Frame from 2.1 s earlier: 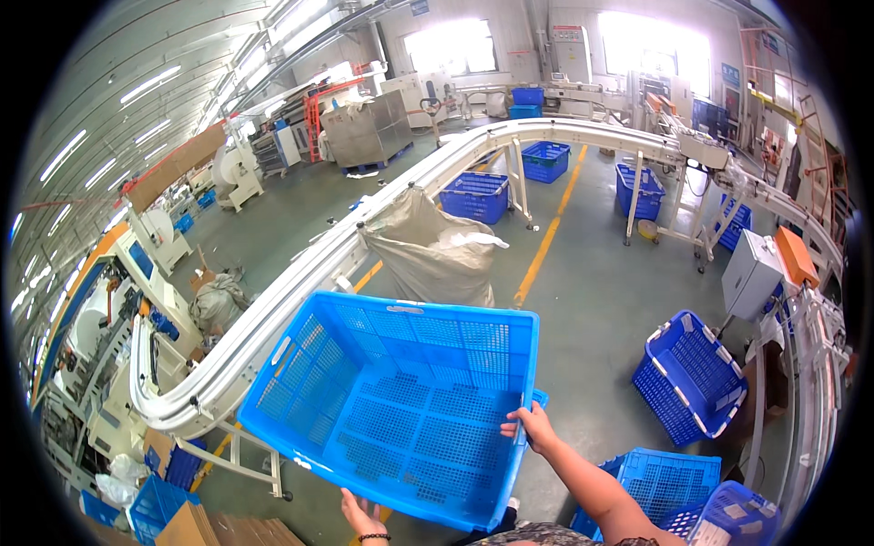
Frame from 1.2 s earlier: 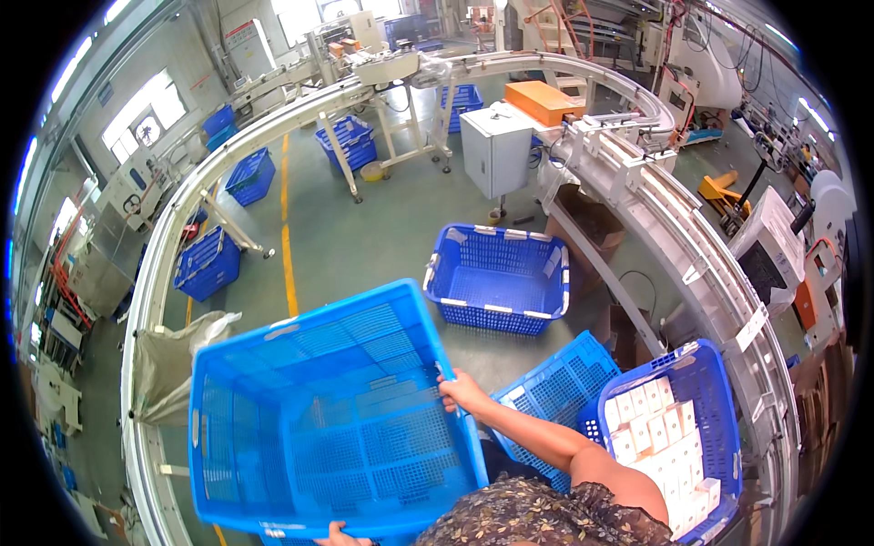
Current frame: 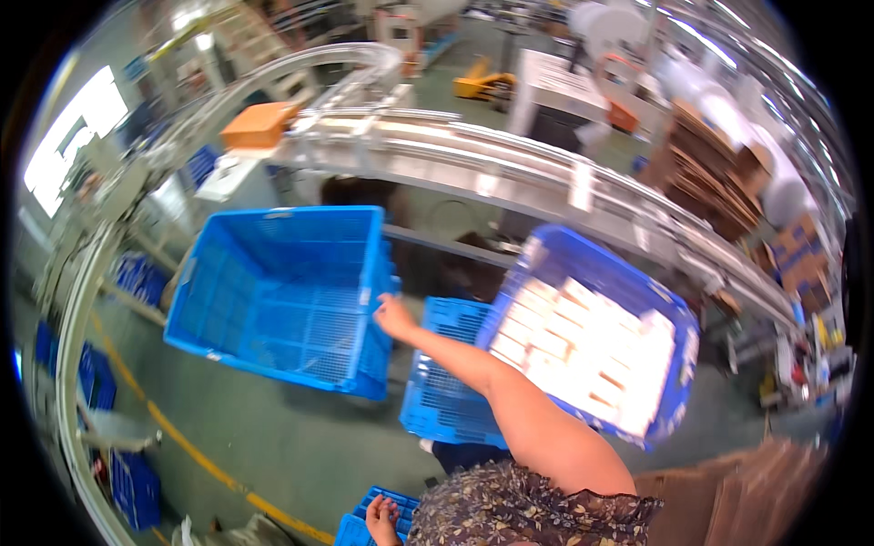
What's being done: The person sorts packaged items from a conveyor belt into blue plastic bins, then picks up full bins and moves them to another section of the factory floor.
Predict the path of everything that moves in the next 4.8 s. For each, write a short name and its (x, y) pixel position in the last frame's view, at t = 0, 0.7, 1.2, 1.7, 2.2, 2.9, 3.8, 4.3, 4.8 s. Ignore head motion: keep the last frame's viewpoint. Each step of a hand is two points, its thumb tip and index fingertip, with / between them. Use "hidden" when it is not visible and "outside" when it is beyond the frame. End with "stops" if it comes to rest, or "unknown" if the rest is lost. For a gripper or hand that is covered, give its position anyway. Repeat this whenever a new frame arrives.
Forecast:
dark blue basket of tissue packs: (584, 339) (615, 350) (597, 363) (570, 397) (556, 465) outside outside stops
left hand: (385, 502)/(381, 495) (496, 370)/(459, 371) (553, 420)/(527, 433) (585, 449)/(552, 447) (581, 537)/(550, 535) outside outside outside outside
right hand: (371, 314)/(376, 302) (669, 399)/(684, 394) (639, 352)/(638, 341) (596, 366)/(591, 355) (604, 395)/(598, 383) (484, 527)/(482, 522) outside outside outside

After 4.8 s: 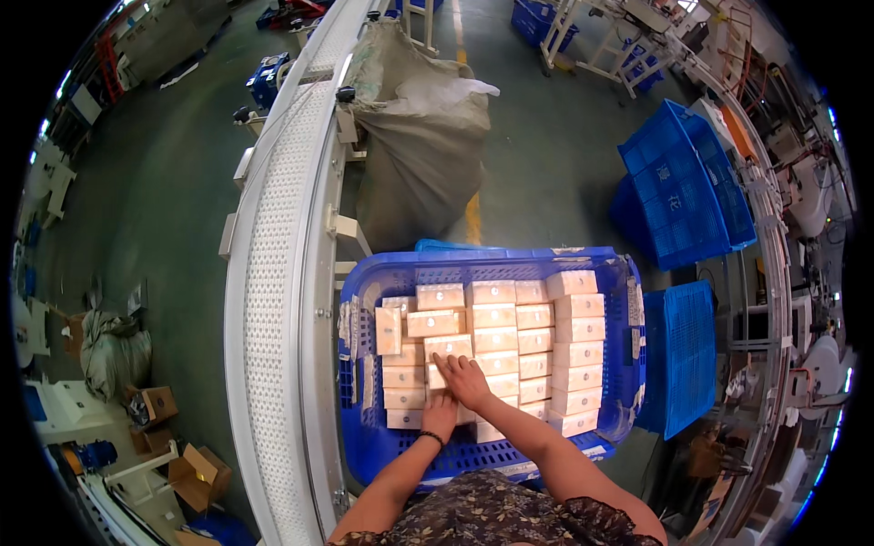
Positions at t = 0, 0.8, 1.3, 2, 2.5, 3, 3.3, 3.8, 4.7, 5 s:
pair of cream tissue packs: (576, 293) (576, 293) (576, 293) (576, 293) (531, 286) (543, 289) (535, 281) (426, 346) outside outside
pair of cream tissue packs: (582, 341) (582, 341) (582, 341) (582, 341) (530, 337) (544, 339) (548, 330) (563, 312) (318, 457) (325, 461)
left hand: (450, 414)/(451, 402) (400, 344)/(403, 314) (415, 407)/(400, 410) (567, 318)/(573, 288) (566, 314)/(575, 290) (571, 319)/(576, 292) (557, 319)/(556, 288) (480, 429)/(453, 396) outside outside
right hand: (452, 380)/(439, 352) (454, 423)/(437, 408) (461, 418)/(446, 410) (569, 375)/(573, 338) (574, 359)/(569, 334) (572, 364)/(566, 341) (577, 361)/(567, 340) (580, 348)/(565, 319) (355, 501)/(308, 504) (377, 499)/(324, 489)

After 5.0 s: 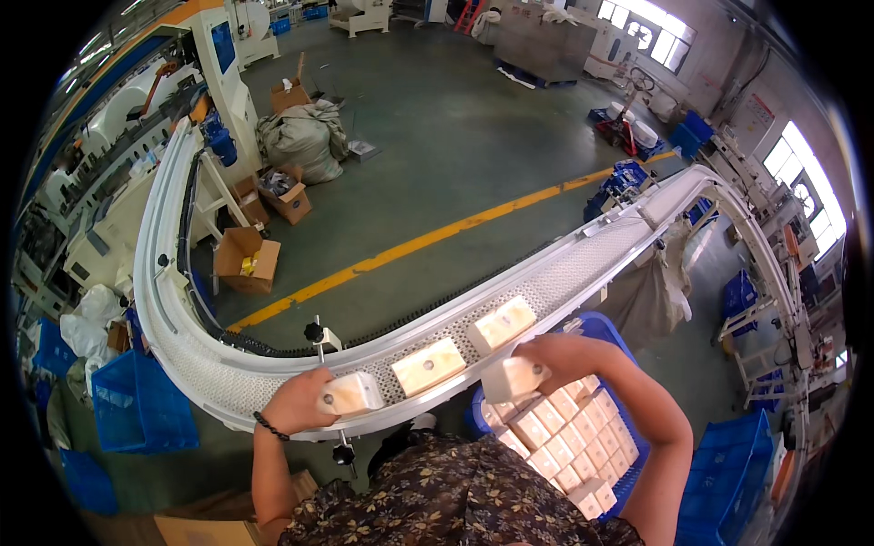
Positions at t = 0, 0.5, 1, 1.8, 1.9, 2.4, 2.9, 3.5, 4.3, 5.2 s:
pair of cream tissue packs: (347, 394) (366, 396) hidden hidden hidden hidden hidden (177, 366) (177, 366) hidden
pair of cream tissue packs: (508, 352) (478, 330) hidden hidden hidden (254, 397) (254, 397) (254, 397) (254, 397) hidden
pair of cream tissue packs: (598, 501) (598, 501) (598, 501) (595, 499) (590, 496) (590, 499) (620, 435) (425, 385) (381, 382) hidden
cream tissue pack: (574, 519) (574, 519) (574, 519) (559, 517) (557, 516) (552, 515) (611, 481) (485, 335) (481, 340) hidden
left hand: (337, 414)/(328, 383) (352, 387)/(348, 357) (424, 353)/(407, 354) (567, 507)/(585, 503) (565, 508)/(585, 504) (571, 507)/(601, 503) (598, 455)/(633, 423) (418, 420)/(421, 369) (481, 401)/(496, 359) (435, 442)/(446, 432)
right hand: (546, 388)/(518, 356) (521, 330)/(497, 296) (521, 457)/(515, 445) (553, 524)/(562, 514) (555, 521)/(563, 510) (542, 528)/(557, 508) (599, 499)/(618, 479) (502, 341)/(475, 310) (510, 355)/(520, 329) (242, 405)/(214, 382)

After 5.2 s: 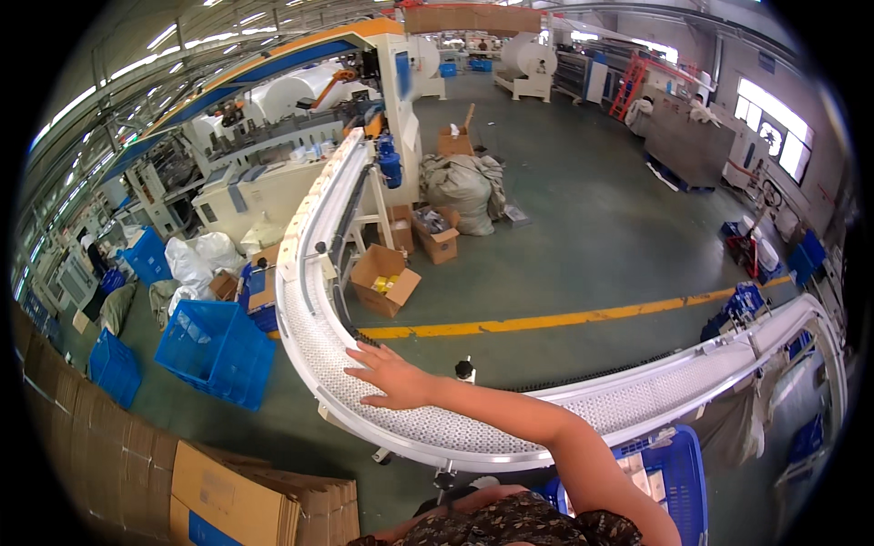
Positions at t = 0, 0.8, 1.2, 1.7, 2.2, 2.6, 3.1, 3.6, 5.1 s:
row of cream tissue packs: hidden (669, 527) (659, 524) (657, 525) (717, 505) (657, 417) (535, 427) hidden hidden
left hand: (518, 499)/(530, 494) (612, 518)/(615, 514) (635, 480)/(648, 466) (633, 495)/(650, 485) (666, 478)/(689, 466) (523, 442)/(528, 408) (384, 411)/(379, 375) (619, 481)/(625, 476) (510, 414)/(508, 377)
right hand: (367, 402)/(348, 372) outside outside outside outside (700, 449)/(715, 422) (582, 454)/(597, 423) outside (627, 495)/(646, 475)

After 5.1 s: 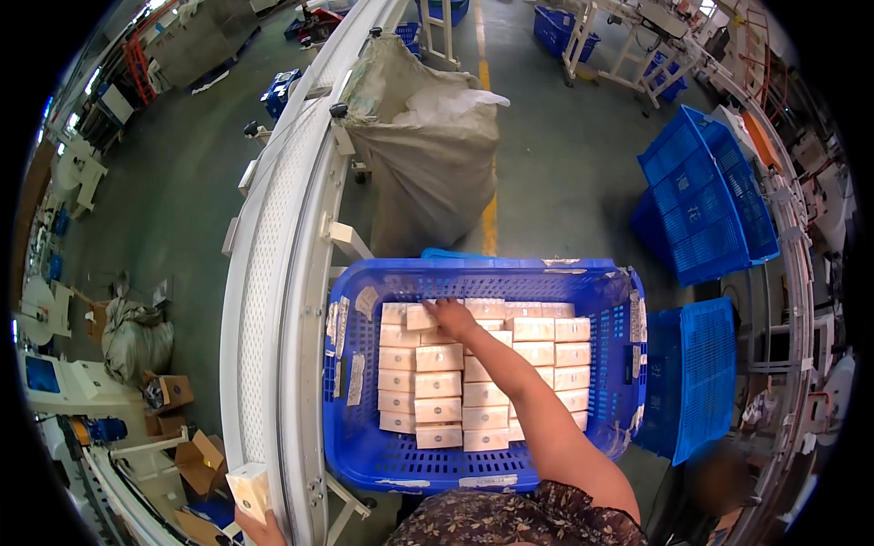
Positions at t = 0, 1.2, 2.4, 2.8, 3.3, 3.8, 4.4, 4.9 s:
row of cream tissue packs: hidden (521, 327) (507, 334) (401, 383) (251, 484) outside hidden hidden
left hand: (269, 507)/(235, 499) (477, 334)/(488, 307) (448, 350)/(450, 324) (337, 420)/(321, 391) (296, 540)/(247, 525) (414, 423)/(406, 399) (453, 379)/(459, 346) (448, 376)/(453, 348)
right hand: (441, 330)/(424, 300) (550, 348)/(549, 312) (556, 345)/(547, 319) (564, 329)/(548, 301) (276, 436)/(227, 434) (550, 337)/(549, 315) (544, 370)/(535, 341) (553, 361)/(540, 336)

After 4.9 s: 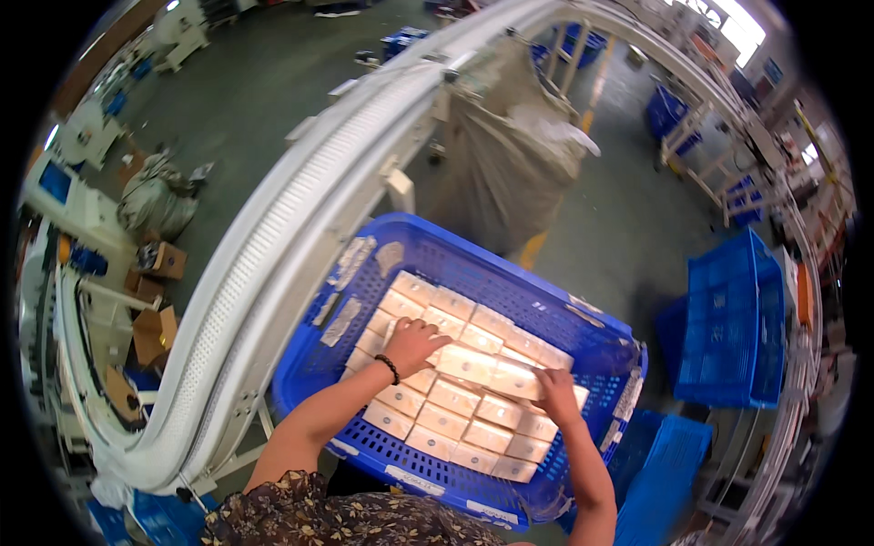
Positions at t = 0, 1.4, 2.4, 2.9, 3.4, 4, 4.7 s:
row of cream tissue packs: (485, 371) (145, 465) hidden hidden hidden hidden hidden
row of cream tissue packs: (467, 404) (469, 399) (300, 340) (212, 362) (154, 451) hidden hidden
row of cream tissue packs: (457, 429) (457, 429) hidden hidden (462, 424) (473, 409) (200, 357)
left hand: (430, 364)/(448, 339) (396, 380)/(420, 353) (227, 394)/(195, 361) (185, 453)/(144, 416) (387, 401)/(414, 381) (412, 402)/(421, 378) (190, 442)/(157, 410)
right hand: (533, 401)/(534, 370) (533, 431)/(534, 400) (453, 337)/(418, 290) (245, 315)/(206, 271) (529, 453)/(530, 426) (529, 441)/(534, 416) (230, 319)/(194, 296)

